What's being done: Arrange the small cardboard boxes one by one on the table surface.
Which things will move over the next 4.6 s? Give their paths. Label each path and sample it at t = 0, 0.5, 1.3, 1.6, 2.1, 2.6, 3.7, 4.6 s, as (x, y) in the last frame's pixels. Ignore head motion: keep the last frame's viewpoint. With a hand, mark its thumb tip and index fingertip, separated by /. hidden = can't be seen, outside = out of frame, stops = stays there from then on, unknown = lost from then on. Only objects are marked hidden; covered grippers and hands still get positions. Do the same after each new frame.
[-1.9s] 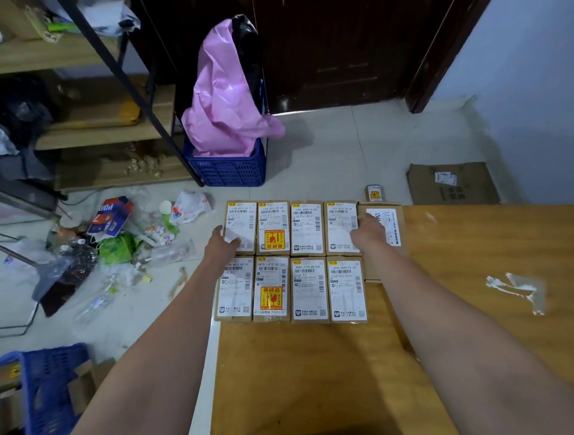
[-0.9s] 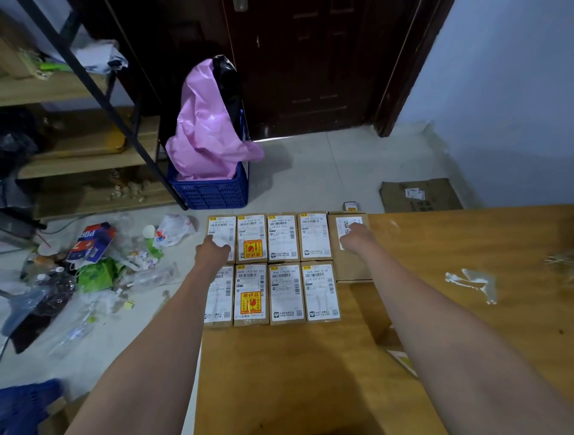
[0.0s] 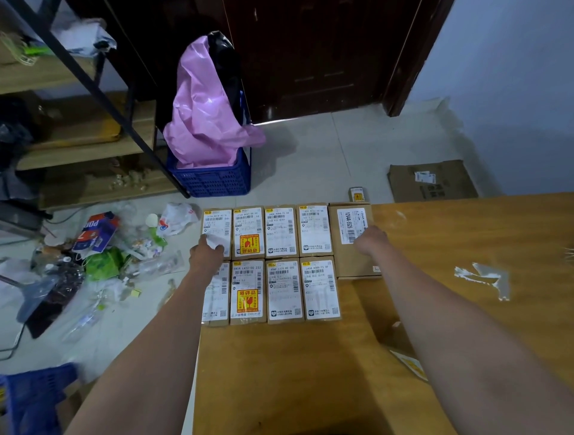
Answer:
brown cardboard box with white label and yellow fragile sticker: (405, 352) (405, 352) (428, 341) (429, 311) (421, 275) (404, 266) (399, 250) (399, 242)
left hand: (218, 247)/(204, 235) (256, 230)/(248, 220) (430, 379)/(429, 308) (456, 351)/(442, 285) (450, 268)/(416, 266) (437, 295)/(390, 253) (365, 251)/(362, 244) (342, 238)/(340, 232)
right hand: (355, 243)/(363, 235) (368, 236)/(369, 230) (431, 344)/(438, 317) (454, 319)/(449, 293) (459, 312)/(445, 276) (444, 287)/(432, 296) (421, 258)/(421, 257) (417, 240)/(421, 238)

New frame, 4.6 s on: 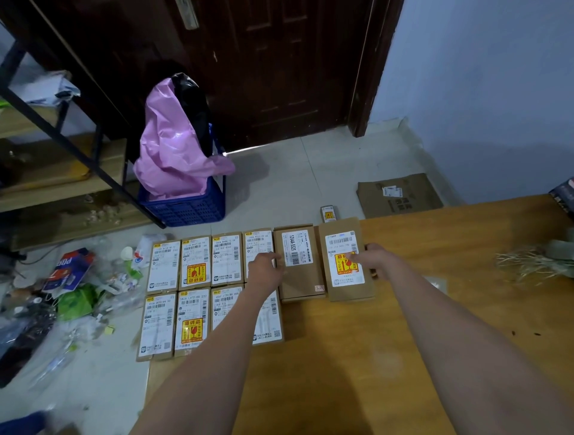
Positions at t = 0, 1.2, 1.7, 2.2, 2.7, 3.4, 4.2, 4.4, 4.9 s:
left hand: (279, 262)/(280, 255) (277, 275)/(267, 245) (277, 275)/(268, 245) (277, 275)/(268, 245) (265, 266)/(258, 242) (188, 271)/(171, 258) (169, 279)/(151, 267) stops
right hand: (347, 258)/(355, 256) (347, 253)/(348, 246) (348, 255)/(347, 248) (345, 255)/(344, 247) (347, 255)/(347, 252) (339, 249)/(350, 245) (338, 250)/(347, 244) (337, 251)/(348, 244) (332, 252)/(357, 239)

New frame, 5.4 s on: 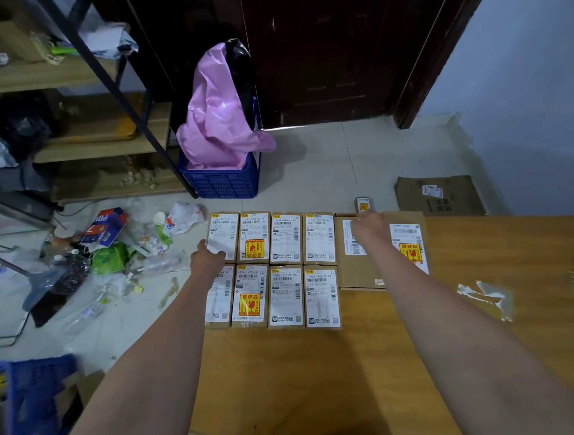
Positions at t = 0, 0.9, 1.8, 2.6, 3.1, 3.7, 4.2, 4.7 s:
left hand: (220, 254)/(202, 241) (209, 259)/(199, 252) (217, 270)/(205, 265) (334, 246)/(323, 230) (351, 252)/(346, 233) (348, 255)/(341, 233) (348, 256)/(342, 232) (348, 265)/(350, 235)
right hand: (360, 227)/(358, 224) (323, 252)/(324, 243) (337, 273)/(344, 264) (409, 252)/(412, 244) (421, 253)/(429, 240) (418, 253)/(408, 245) (414, 248)/(419, 241) (406, 247)/(414, 240)

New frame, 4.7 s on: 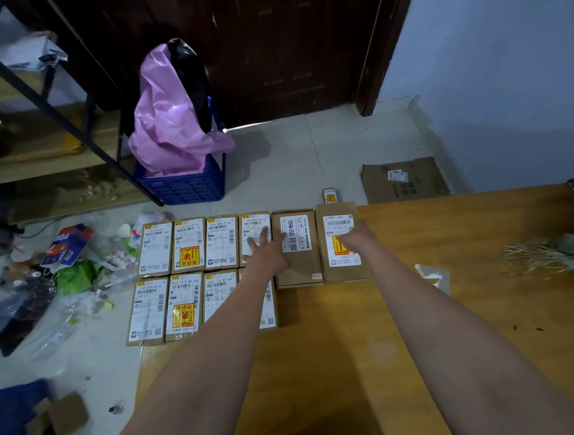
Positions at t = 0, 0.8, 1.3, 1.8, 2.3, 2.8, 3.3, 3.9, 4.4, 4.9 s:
left hand: (281, 263)/(284, 232) (180, 261)/(167, 245) (159, 267)/(146, 247) (160, 268)/(149, 248) (154, 276)/(143, 255) (148, 306)/(127, 291) (149, 319)/(146, 311) (150, 304)/(142, 296) (149, 307)/(140, 300) (196, 264)/(183, 245)
right hand: (340, 238)/(349, 231) (263, 241)/(267, 238) (260, 245)/(268, 236) (260, 246)/(271, 235) (259, 254)/(269, 239) (261, 277)/(263, 273) (261, 292)/(268, 289) (263, 290)/(267, 284) (263, 284)/(271, 276) (299, 256)/(304, 250)

